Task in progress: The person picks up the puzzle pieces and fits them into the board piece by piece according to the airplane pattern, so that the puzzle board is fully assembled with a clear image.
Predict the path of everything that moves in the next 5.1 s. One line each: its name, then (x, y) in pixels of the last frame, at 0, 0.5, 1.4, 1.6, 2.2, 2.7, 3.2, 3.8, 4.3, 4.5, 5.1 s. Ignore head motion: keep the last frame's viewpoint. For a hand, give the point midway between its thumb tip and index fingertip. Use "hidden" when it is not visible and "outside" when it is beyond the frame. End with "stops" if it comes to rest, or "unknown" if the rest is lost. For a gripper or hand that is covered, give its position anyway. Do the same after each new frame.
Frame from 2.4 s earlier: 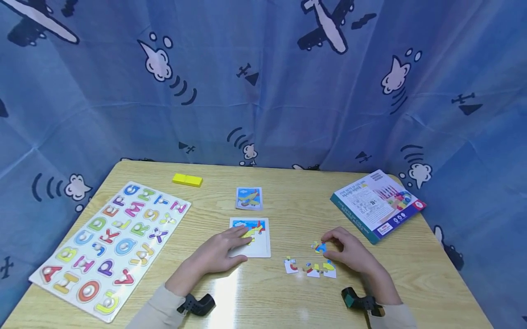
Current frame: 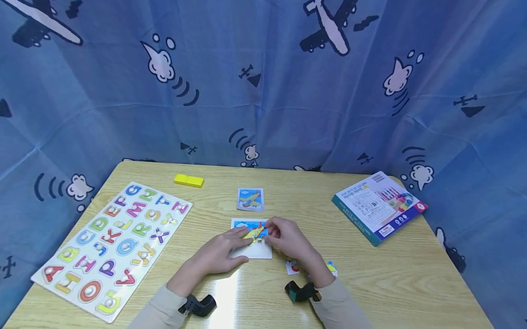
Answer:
white and red puzzle piece: (292, 268) (292, 268) (292, 268) (292, 268) (292, 268) (292, 268) (292, 268) (292, 267) (291, 268) (291, 264) (287, 259)
right hand: (273, 233) (271, 236) (272, 237) (272, 237) (270, 238) (271, 240) (285, 246) (302, 265) (302, 267) (301, 263) (296, 257)

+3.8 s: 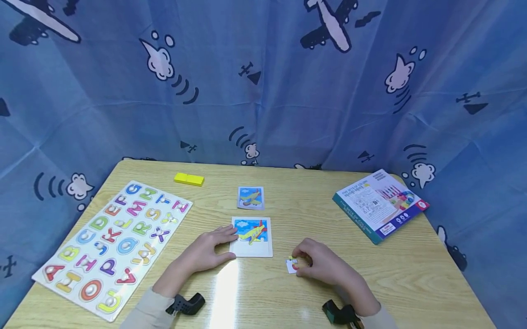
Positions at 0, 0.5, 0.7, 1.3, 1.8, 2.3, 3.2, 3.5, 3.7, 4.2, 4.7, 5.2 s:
white and red puzzle piece: (292, 266) (292, 267) (291, 262) (287, 258) (275, 250) (244, 246) (240, 247) stops
right hand: (303, 263) (303, 266) (301, 262) (297, 256) (285, 249) (258, 246) (249, 246) (249, 247) (249, 247) (250, 246) (252, 245) (257, 239)

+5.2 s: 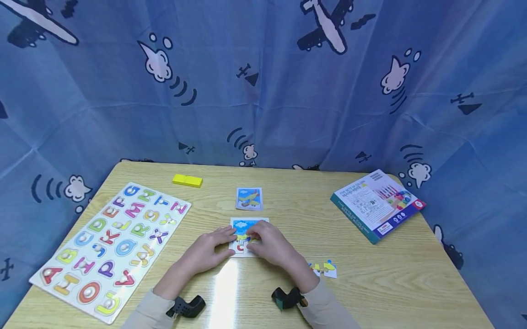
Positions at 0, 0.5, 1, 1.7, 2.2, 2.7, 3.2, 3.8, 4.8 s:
multicolored puzzle piece: (315, 269) (315, 269) (315, 269) (313, 269) (307, 261) (292, 254) (266, 246) (249, 244) (248, 247)
right hand: (256, 240) (283, 241) (312, 254) (322, 270) (315, 260) (301, 251) (275, 245) (259, 245) (258, 246)

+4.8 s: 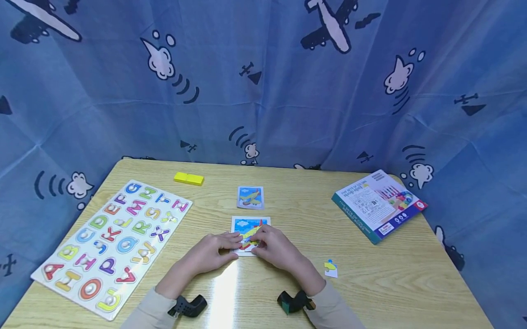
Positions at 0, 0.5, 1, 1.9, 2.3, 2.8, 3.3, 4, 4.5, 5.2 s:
yellow and white puzzle piece: (330, 269) (330, 269) (330, 269) (330, 269) (330, 268) (331, 268) (331, 268) (327, 266) (322, 260) (285, 242)
right hand: (259, 245) (260, 246) (260, 246) (278, 242) (308, 250) (337, 265) (340, 269) (337, 268) (332, 260) (294, 243)

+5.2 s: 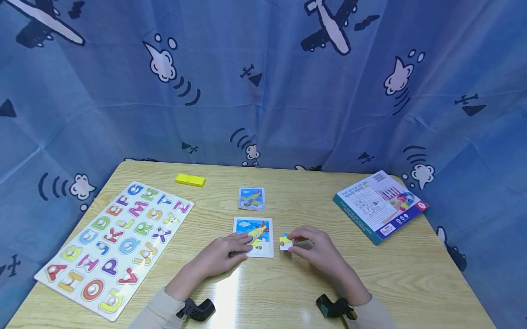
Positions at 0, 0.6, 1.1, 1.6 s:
yellow and white puzzle piece: (286, 242) (265, 243) (262, 247) hidden
right hand: (295, 243) (275, 243) (272, 247) unknown

